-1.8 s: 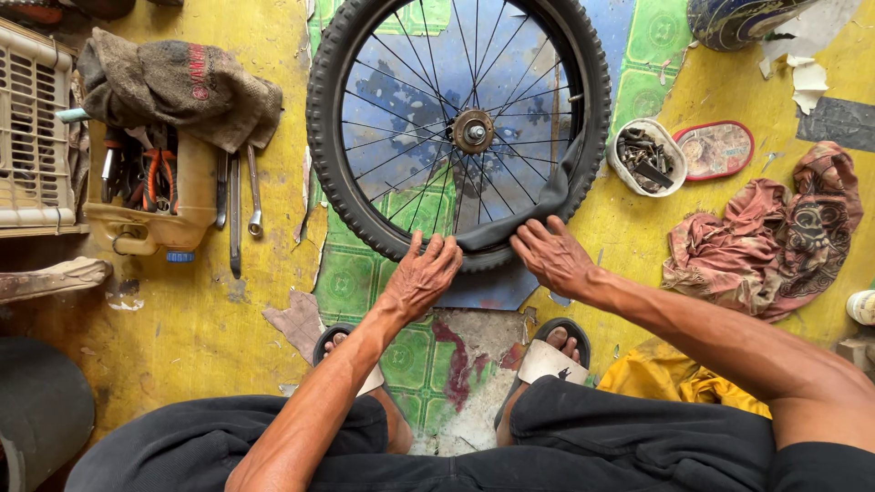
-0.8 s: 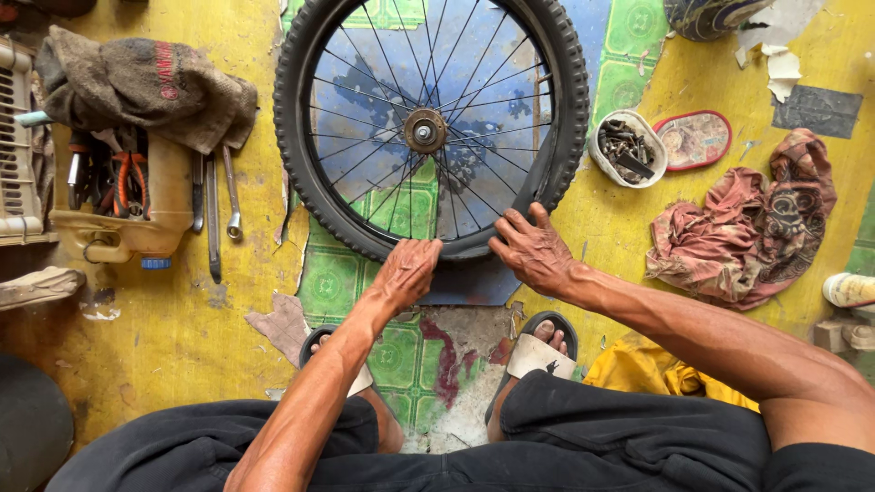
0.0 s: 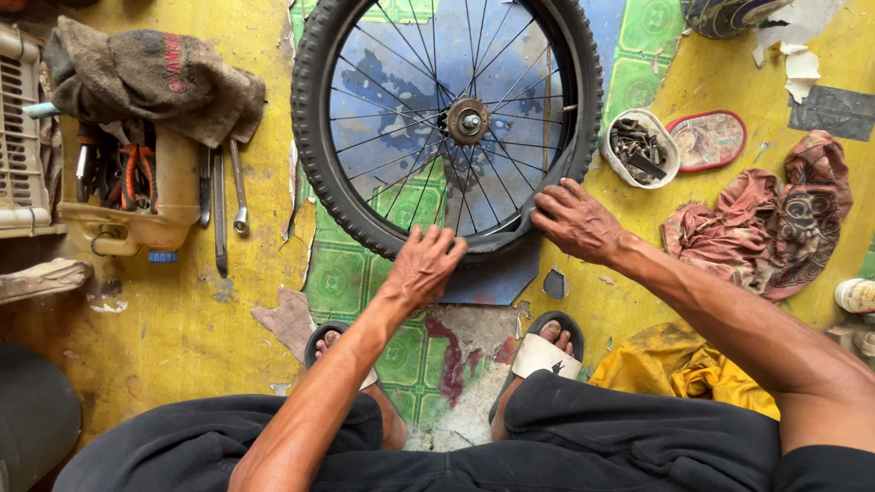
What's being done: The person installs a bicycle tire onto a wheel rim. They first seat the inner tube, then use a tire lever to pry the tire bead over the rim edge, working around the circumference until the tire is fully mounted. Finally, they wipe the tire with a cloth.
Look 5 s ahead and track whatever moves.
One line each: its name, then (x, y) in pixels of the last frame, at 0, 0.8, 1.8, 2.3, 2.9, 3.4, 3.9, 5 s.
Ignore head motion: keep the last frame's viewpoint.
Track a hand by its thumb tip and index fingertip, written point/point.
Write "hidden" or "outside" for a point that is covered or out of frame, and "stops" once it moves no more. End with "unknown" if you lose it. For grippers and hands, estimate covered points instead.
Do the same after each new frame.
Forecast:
dark rubber inner tube: (536, 208) (526, 231) hidden hidden hidden hidden hidden hidden
left hand: (435, 266)/(452, 242) (439, 275)/(451, 253) (462, 268)/(458, 244) (344, 178)/(282, 182) (321, 103)/(282, 76) (473, 226)/(472, 216) (471, 233)/(467, 216) (481, 239)/(475, 222)
right hand: (541, 227)/(532, 211) (536, 246)/(538, 223) (568, 120)/(623, 54) (572, 134)/(621, 69) (536, 222)/(539, 197) (513, 255)/(500, 217) (511, 252)/(494, 222) (519, 251)/(513, 248)

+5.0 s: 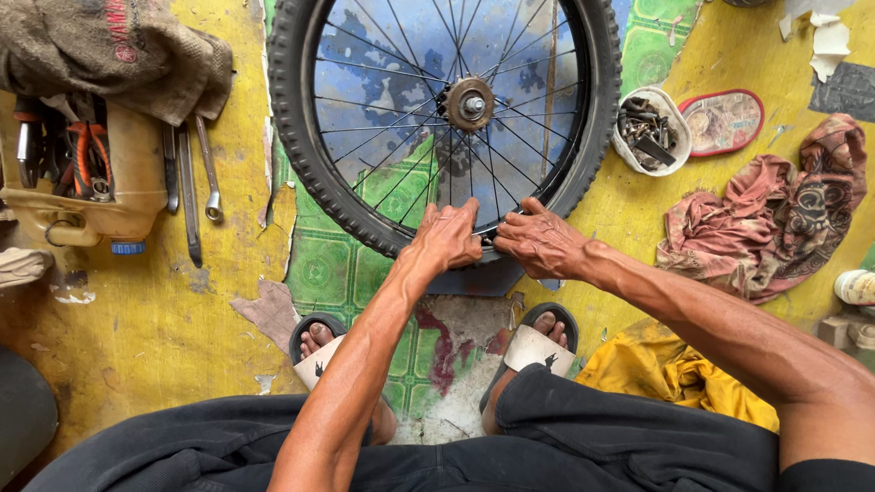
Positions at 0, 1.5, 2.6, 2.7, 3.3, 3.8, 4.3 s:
right hand: (515, 252)/(508, 249) (521, 264)/(493, 244) (508, 271)/(485, 247) (511, 269)/(486, 248) (518, 260)/(499, 247) (517, 256)/(500, 242) (514, 253)/(497, 242)

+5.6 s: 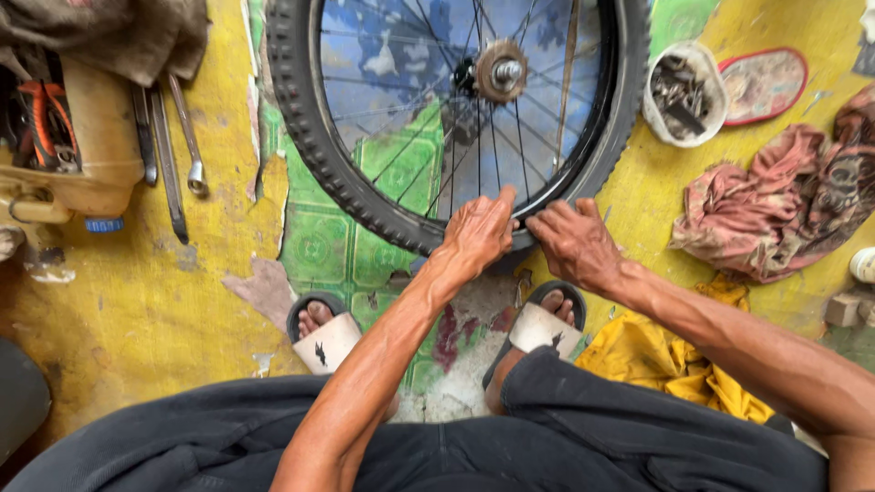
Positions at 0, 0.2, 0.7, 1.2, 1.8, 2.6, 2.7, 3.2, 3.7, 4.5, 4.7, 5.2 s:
spoked bicycle wheel with black knobby tire: (465, 74) (464, 71) (464, 71) (460, 75) (454, 73) (456, 78) (456, 79) (451, 77) (450, 66) (451, 69) (450, 72) (447, 78)
left hand: (518, 217)/(505, 204) (516, 218)/(503, 204) (523, 212)/(509, 199) (520, 204)/(508, 191) (509, 198)/(500, 200) (501, 191)/(500, 192) (502, 192)/(499, 194) (504, 200)/(502, 204) (512, 212)/(504, 207) (507, 213)/(500, 211) stops
right hand: (547, 240)/(529, 221) (545, 235)/(529, 221) (557, 235)/(539, 214) (557, 229)/(536, 207) (550, 221)/(526, 193) (547, 209)/(523, 187) (548, 211)/(524, 189) (549, 224)/(528, 200) (551, 234)/(533, 217) (539, 239)/(529, 227) (537, 240)/(525, 228) (532, 237)/(522, 226)

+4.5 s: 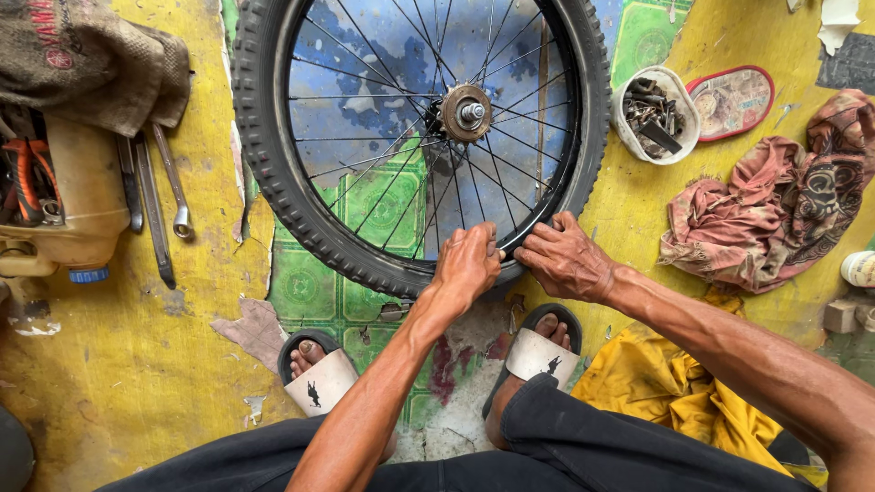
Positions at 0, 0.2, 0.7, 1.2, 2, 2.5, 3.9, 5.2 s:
spoked bicycle wheel with black knobby tire: (432, 105) (431, 108) (429, 113) (427, 118) (434, 127) (431, 123) (427, 134) (438, 140)
left hand: (498, 242)/(490, 240) (493, 242)/(490, 235) (495, 243)/(488, 243) (490, 242)/(482, 246) (480, 239)/(476, 241) (479, 240)/(476, 239) stops
right hand: (531, 266)/(520, 255) (530, 267)/(516, 257) (524, 264)/(514, 254) (521, 255)/(505, 240) (515, 248)/(495, 231) (515, 251)/(496, 234) stops

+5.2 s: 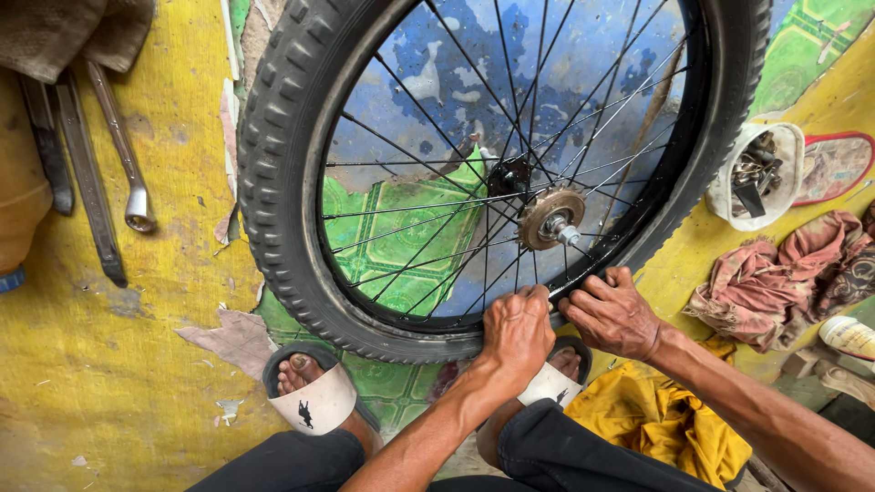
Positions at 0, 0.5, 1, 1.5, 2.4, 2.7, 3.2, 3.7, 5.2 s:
left hand: (542, 306)/(540, 307) (543, 312)/(538, 316) (552, 320)/(544, 325) (553, 318)/(546, 322) (551, 323)/(542, 327) (552, 322)/(547, 328) (555, 324)/(550, 324) (551, 319)/(546, 322) (556, 316)/(545, 322)
right hand: (579, 316)/(561, 303) (583, 333)/(565, 312) (589, 338)/(572, 320) (589, 338)/(569, 320) (589, 341)/(574, 315) (589, 339)/(570, 320) (590, 336)/(571, 320) (590, 337)/(570, 320) (588, 332)/(578, 327)

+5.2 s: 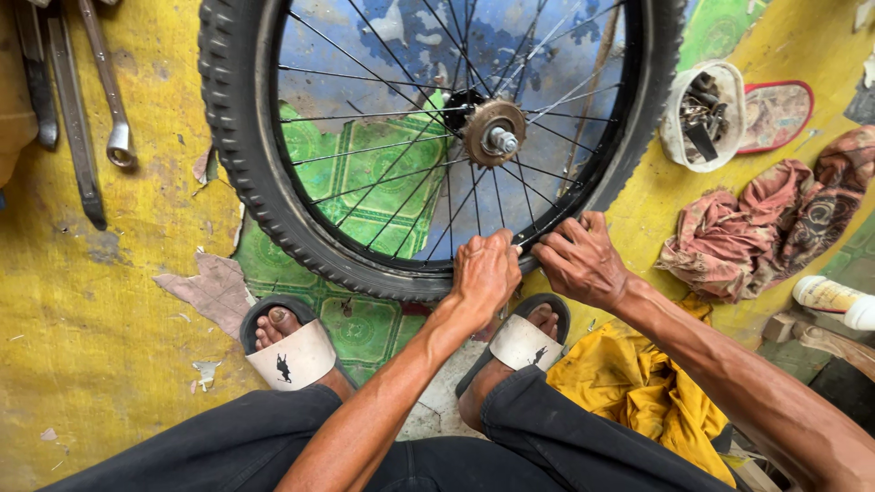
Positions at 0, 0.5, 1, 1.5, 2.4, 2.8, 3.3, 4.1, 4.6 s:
left hand: (516, 243)/(506, 252) (500, 255)/(502, 242) (517, 255)/(515, 253) (512, 256)/(512, 240) (514, 249)/(511, 236) (505, 252)/(512, 239) (508, 252)/(514, 240) (499, 243)/(492, 240) (505, 251)/(503, 242)
right hand: (547, 257)/(535, 249) (550, 266)/(540, 248) (554, 271)/(548, 245) (551, 265)/(542, 232) (551, 266)/(544, 244) (550, 275)/(547, 255) (538, 290)/(554, 278) (540, 271)/(549, 269) (541, 265)/(551, 268)

